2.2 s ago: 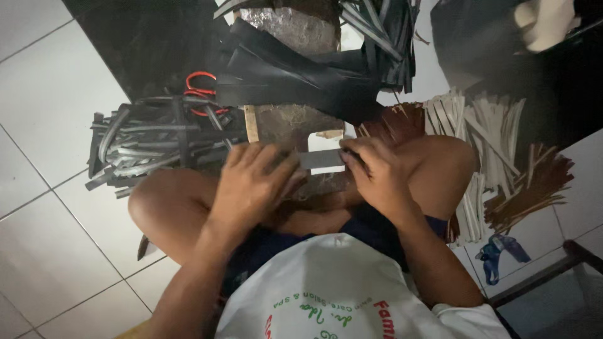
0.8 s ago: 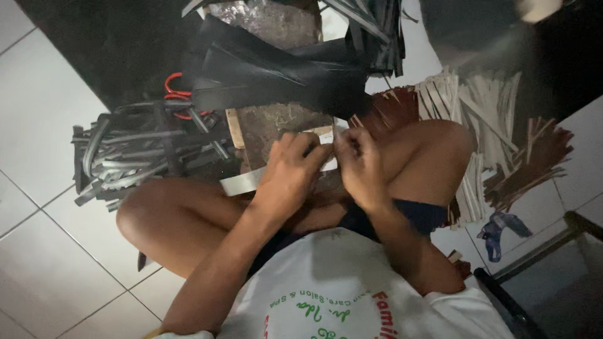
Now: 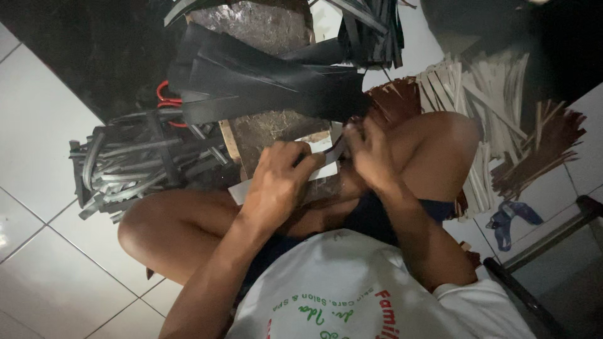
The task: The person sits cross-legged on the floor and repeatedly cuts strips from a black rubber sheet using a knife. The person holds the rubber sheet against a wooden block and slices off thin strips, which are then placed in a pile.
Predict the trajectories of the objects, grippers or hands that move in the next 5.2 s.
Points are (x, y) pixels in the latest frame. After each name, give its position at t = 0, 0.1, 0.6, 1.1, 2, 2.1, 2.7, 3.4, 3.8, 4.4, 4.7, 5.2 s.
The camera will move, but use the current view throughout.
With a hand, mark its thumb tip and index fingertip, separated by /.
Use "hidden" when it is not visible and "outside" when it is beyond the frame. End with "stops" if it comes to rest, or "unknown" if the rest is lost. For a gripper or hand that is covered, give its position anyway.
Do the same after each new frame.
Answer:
black rubber strip with pale backing: (300, 170) (310, 164) (326, 148) (334, 131) (363, 187) (319, 138) (280, 156) (272, 167) (273, 170) (288, 177) (291, 180) (285, 186)
left hand: (307, 173)/(321, 158) (306, 173)/(320, 157) (304, 163)/(318, 146) (307, 153)/(323, 131) (355, 145)/(365, 138) (327, 160)/(328, 129) (314, 162)/(325, 137) (319, 168)/(320, 150) (316, 178)/(322, 160) (335, 174)/(335, 159) (341, 174)/(337, 159) (334, 172)/(331, 166)
right hand: (349, 127)/(346, 126) (351, 125)/(349, 125) (350, 111)/(349, 103) (338, 96)/(343, 86) (394, 301)/(398, 272) (371, 287)/(366, 262) (357, 62)/(376, 33) (342, 156)/(335, 142) (349, 159)/(334, 152) (353, 143)/(349, 144) (356, 146)/(353, 144) (346, 170)/(347, 153)

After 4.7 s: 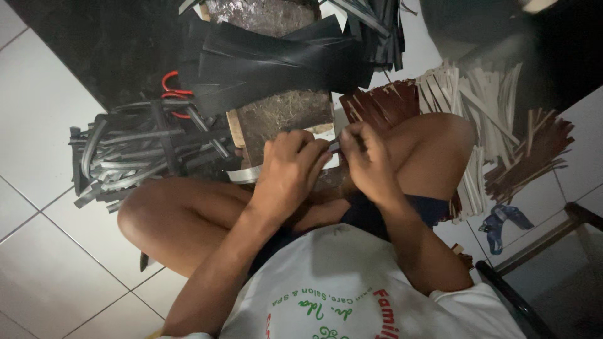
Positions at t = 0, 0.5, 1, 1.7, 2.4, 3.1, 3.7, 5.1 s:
black rubber strip with pale backing: (285, 165) (279, 169) (279, 168) (288, 170) (286, 177) (290, 183) (301, 176) (306, 159)
left hand: (329, 157)/(326, 145) (323, 156)/(320, 151) (311, 172)/(319, 159) (328, 164)/(335, 151) (304, 181)/(319, 165) (284, 191)/(301, 175) (280, 196)/(292, 178) (292, 189)/(290, 180)
right hand: (344, 137)/(342, 136) (334, 157)/(335, 143) (346, 157)/(334, 151) (345, 140)/(342, 140) (343, 140)/(339, 144) (327, 140)/(326, 146) (321, 136)/(322, 137) (334, 115)/(343, 108)

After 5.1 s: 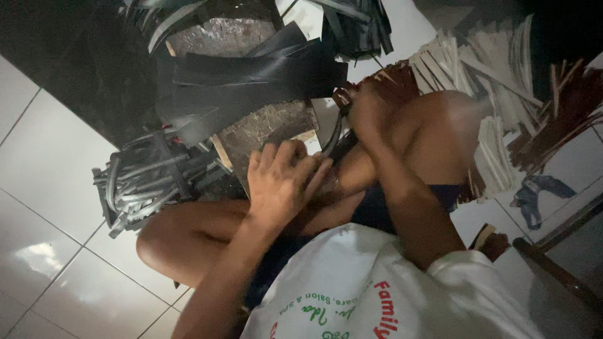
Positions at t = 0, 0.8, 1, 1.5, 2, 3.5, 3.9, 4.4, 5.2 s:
black rubber strip with pale backing: (334, 137) (207, 5) hidden hidden hidden hidden hidden hidden hidden
black rubber strip with pale backing: hidden hidden hidden hidden (293, 51) (281, 158) (288, 152) (295, 154) (332, 130)
left hand: (324, 165)/(319, 156) (103, 53)/(55, 17) (222, 89)/(208, 56) (265, 95)/(276, 62) (269, 81)/(284, 29) (326, 150)/(326, 137) (317, 154)/(326, 138) (321, 146)/(329, 125) (314, 138)/(326, 118)

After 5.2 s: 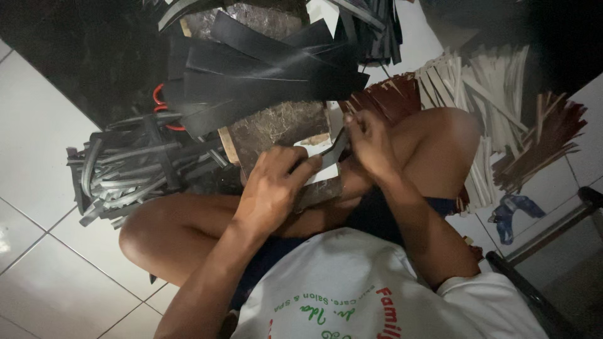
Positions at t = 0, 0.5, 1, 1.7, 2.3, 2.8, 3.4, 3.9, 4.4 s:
black rubber strip with pale backing: (320, 162) (328, 158) (336, 146) (414, 109) (275, 189) (279, 172) (276, 170) (281, 179) (291, 169)
left hand: (304, 176)/(318, 158) (304, 180)/(316, 159) (309, 175)/(323, 153) (348, 172)/(348, 153) (306, 190)/(307, 155) (318, 179)/(320, 157) (307, 179)/(317, 156) (316, 175)/(325, 152) (293, 178)/(307, 157)
right hand: (348, 118)/(346, 127) (349, 110)/(350, 114) (342, 104)/(348, 106) (515, 76)/(516, 73) (356, 173)/(353, 157) (346, 160)/(336, 148) (348, 162)/(336, 156) (340, 135)/(337, 139) (338, 126)/(335, 133)

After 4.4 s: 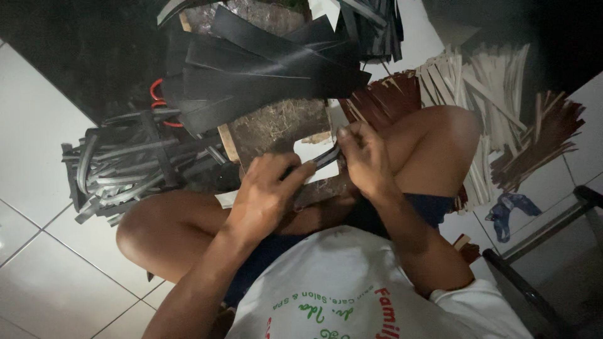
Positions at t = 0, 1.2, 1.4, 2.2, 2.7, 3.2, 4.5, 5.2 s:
black rubber strip with pale backing: (294, 175) (321, 162) (322, 161) (337, 143) (365, 122) outside hidden hidden
black rubber strip with pale backing: hidden hidden hidden hidden hidden hidden (284, 119) (271, 186)
left hand: (296, 185)/(311, 165) (299, 181)/(315, 162) (297, 180)/(315, 161) (313, 176)/(326, 157) (339, 164)/(333, 153) (188, 35)/(179, 0) (283, 139)/(291, 124) (314, 184)/(313, 165)
right hand: (340, 132)/(337, 138) (344, 111)/(344, 110) (343, 108)/(344, 111) (343, 97)/(349, 99) (417, 54)/(420, 64) outside (337, 135)/(336, 123) (335, 168)/(328, 153)

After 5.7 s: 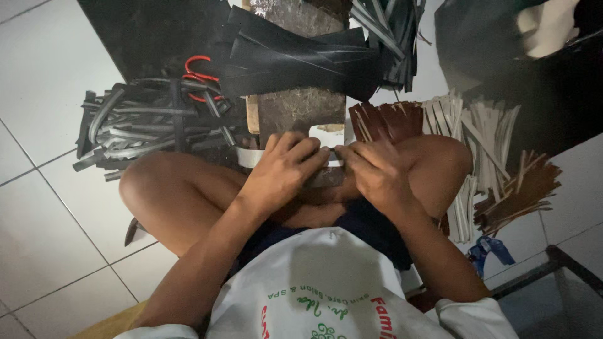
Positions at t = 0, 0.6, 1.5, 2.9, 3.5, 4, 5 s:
black rubber strip with pale backing: (285, 157) (291, 164) (333, 148) (373, 126) (364, 134) (292, 151) (299, 150)
left hand: (310, 168)/(325, 150) (323, 161)/(336, 146) (314, 155)/(331, 138) (336, 160)/(353, 141) (354, 153)/(359, 126) (328, 161)/(335, 138) (314, 162)/(331, 140)
right hand: (350, 159)/(340, 150) (352, 135)/(350, 137) (363, 118)/(359, 124) (412, 83)/(421, 90) (344, 251)/(349, 234) (351, 153)/(347, 138) (363, 146)/(354, 134)

